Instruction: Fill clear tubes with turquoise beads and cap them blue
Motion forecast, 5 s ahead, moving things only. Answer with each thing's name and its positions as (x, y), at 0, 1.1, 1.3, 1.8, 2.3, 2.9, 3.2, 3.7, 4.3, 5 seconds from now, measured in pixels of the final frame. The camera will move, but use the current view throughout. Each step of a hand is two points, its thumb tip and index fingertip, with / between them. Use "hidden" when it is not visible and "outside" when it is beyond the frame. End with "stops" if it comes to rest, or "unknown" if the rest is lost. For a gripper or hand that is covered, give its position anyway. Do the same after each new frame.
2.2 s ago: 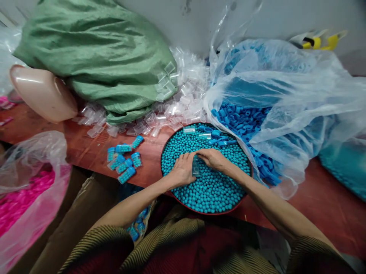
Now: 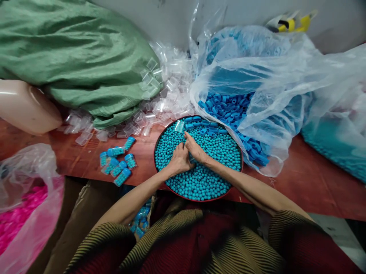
clear plastic tube: hidden hidden hidden hidden hidden hidden (186, 154) (184, 157) (185, 160) (189, 166)
blue plastic cap: hidden hidden hidden hidden hidden hidden (201, 146) (189, 153) (187, 157) (190, 162)
left hand: (193, 163)/(192, 145) (178, 163)/(177, 140) (180, 163)/(178, 139) (187, 161)/(182, 137) (199, 157)/(192, 136) (189, 157)/(187, 150) (189, 156)/(186, 152) (189, 160)/(188, 154) (190, 164)/(189, 155) (193, 171)/(192, 155)
right hand: (185, 140)/(181, 132) (209, 146)/(210, 140) (209, 137)/(208, 136) (198, 129)/(195, 137) (185, 139)/(185, 132) (201, 137)/(200, 133) (200, 148)/(199, 144) (195, 155)/(188, 148) (191, 158)/(186, 157) (197, 165)/(191, 162)

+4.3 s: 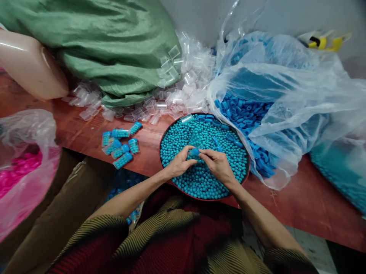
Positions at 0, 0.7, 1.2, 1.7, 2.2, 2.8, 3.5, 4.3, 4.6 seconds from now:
clear plastic tube: (193, 155) (196, 162) (196, 164) (195, 159) (194, 161) (170, 154) (136, 155) stops
clear plastic tube: hidden hidden hidden hidden hidden hidden (218, 161) (199, 159) (195, 161)
blue plastic cap: (195, 152) (197, 158) (198, 160) (201, 160) (195, 157) (173, 152) (141, 156) stops
left hand: (197, 161)/(197, 151) (200, 168)/(200, 152) (200, 170)/(201, 153) (198, 164)/(198, 156) (198, 165)/(199, 152) (173, 157)/(173, 149) (193, 172)/(193, 161) (203, 166)/(203, 156) (203, 168)/(199, 162)
right hand: (200, 154)/(195, 152) (204, 163)/(199, 159) (204, 163)/(198, 161) (204, 162)/(200, 152) (188, 176)/(195, 149) (192, 164)/(191, 153) (221, 159)/(218, 156) (201, 162)/(199, 160) (216, 148)/(216, 143)

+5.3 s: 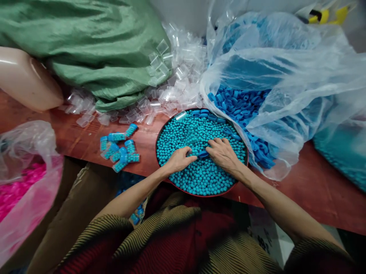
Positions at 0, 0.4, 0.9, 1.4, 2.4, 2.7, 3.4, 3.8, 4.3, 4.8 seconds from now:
clear plastic tube: (192, 155) (193, 152) (196, 154) (194, 156) (192, 154) (192, 154) (141, 146) stops
blue plastic cap: (203, 155) (201, 148) (198, 151) (196, 153) (193, 150) (193, 151) (144, 142) (142, 138) stops
blue plastic cap: hidden hidden hidden hidden hidden hidden hidden (215, 134) (209, 147) (199, 147)
left hand: (196, 157)/(193, 157) (197, 156)/(197, 152) (201, 158)/(201, 148) (200, 157)/(199, 150) (198, 157)/(198, 144) (198, 155)/(198, 149) (144, 145)/(141, 136) (191, 145)/(190, 138) (194, 144)/(194, 141) (193, 146)/(191, 145)
right hand: (209, 151)/(209, 153) (208, 151)/(201, 142) (204, 155)/(196, 149) (202, 158)/(196, 159) (188, 170)/(192, 140) (186, 167)/(193, 144) (227, 132)/(229, 126) (220, 137)/(218, 138) (213, 150)/(211, 148) (211, 150)/(200, 146)

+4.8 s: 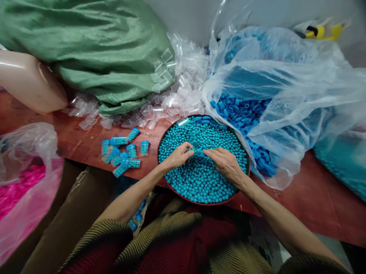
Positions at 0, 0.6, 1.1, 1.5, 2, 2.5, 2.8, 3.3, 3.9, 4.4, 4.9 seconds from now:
clear plastic tube: (194, 151) (196, 154) (196, 156) (196, 158) (196, 157) (196, 156) (195, 156) (196, 159) (144, 149) (145, 152) (145, 152)
blue plastic cap: (201, 153) (204, 152) (199, 153) (198, 155) (200, 158) (200, 156) (196, 152) (196, 155) (149, 147) stops
blue plastic cap: hidden hidden hidden hidden hidden hidden hidden hidden hidden (212, 138) (198, 142)
left hand: (195, 152)/(193, 152) (196, 156)/(197, 152) (201, 158)/(200, 147) (202, 159)/(202, 150) (200, 161)/(200, 154) (200, 162)/(199, 148) (198, 160)/(199, 145) (200, 161)/(201, 154) (146, 146)/(145, 138) (195, 147)/(194, 140) (194, 147)/(195, 144)
right hand: (213, 157)/(202, 152) (211, 155)/(206, 152) (205, 157)/(199, 154) (203, 160)/(198, 158) (206, 154)/(206, 145) (204, 154)/(200, 146) (190, 172)/(195, 146) (189, 170)/(195, 152) (220, 127)/(216, 121) (212, 142)/(213, 138) (205, 147)/(199, 140)

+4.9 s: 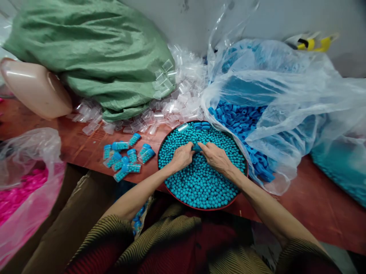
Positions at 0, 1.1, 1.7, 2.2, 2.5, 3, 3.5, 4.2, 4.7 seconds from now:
clear plastic tube: (193, 148) (195, 156) (194, 155) (193, 158) (191, 160) (148, 152) (149, 163) stops
blue plastic cap: (197, 147) (198, 153) (199, 155) (194, 155) (191, 156) (149, 148) (154, 159) stops
blue plastic cap: hidden hidden hidden hidden hidden hidden (207, 132) (212, 142) (197, 150)
left hand: (193, 152)/(194, 149) (198, 158)/(200, 149) (196, 160)/(197, 148) (200, 158)/(199, 152) (197, 158)/(196, 156) (151, 147)/(152, 141) (195, 148)/(194, 143) (194, 150)/(195, 148) (196, 155)/(197, 147)
right hand: (204, 152)/(198, 145) (201, 158)/(198, 161) (202, 155)/(197, 146) (188, 171)/(193, 150) (185, 172)/(189, 152) (201, 130)/(199, 125) (206, 135)/(206, 128) (212, 145)/(213, 146) (199, 151)/(195, 149)

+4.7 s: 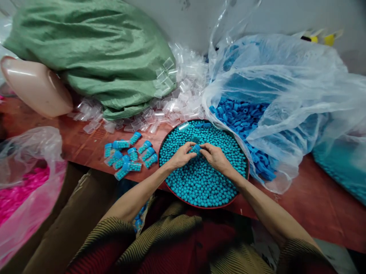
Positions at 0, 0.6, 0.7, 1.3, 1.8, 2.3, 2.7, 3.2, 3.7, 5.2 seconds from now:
clear plastic tube: (193, 151) (193, 155) (192, 155) (193, 155) (193, 158) (192, 157) (193, 159) (192, 158) (191, 159) (138, 146)
blue plastic cap: (197, 148) (195, 151) (195, 152) (194, 152) (195, 154) (194, 152) (195, 155) (194, 155) (192, 155) (140, 141)
left hand: (196, 154)/(197, 146) (198, 155)/(198, 148) (197, 156)/(197, 150) (197, 158)/(198, 146) (198, 157)/(197, 149) (197, 158)/(196, 146) (198, 161)/(196, 150) (196, 159)/(196, 149) (195, 158)/(195, 155) (198, 143)/(198, 138)
right hand: (200, 150)/(196, 148) (201, 157)/(194, 152) (201, 158)/(194, 153) (188, 172)/(193, 146) (189, 167)/(191, 147) (197, 153)/(192, 148) (199, 153)/(194, 152) (194, 161)/(192, 152) (185, 171)/(189, 153) (207, 144)/(208, 142)

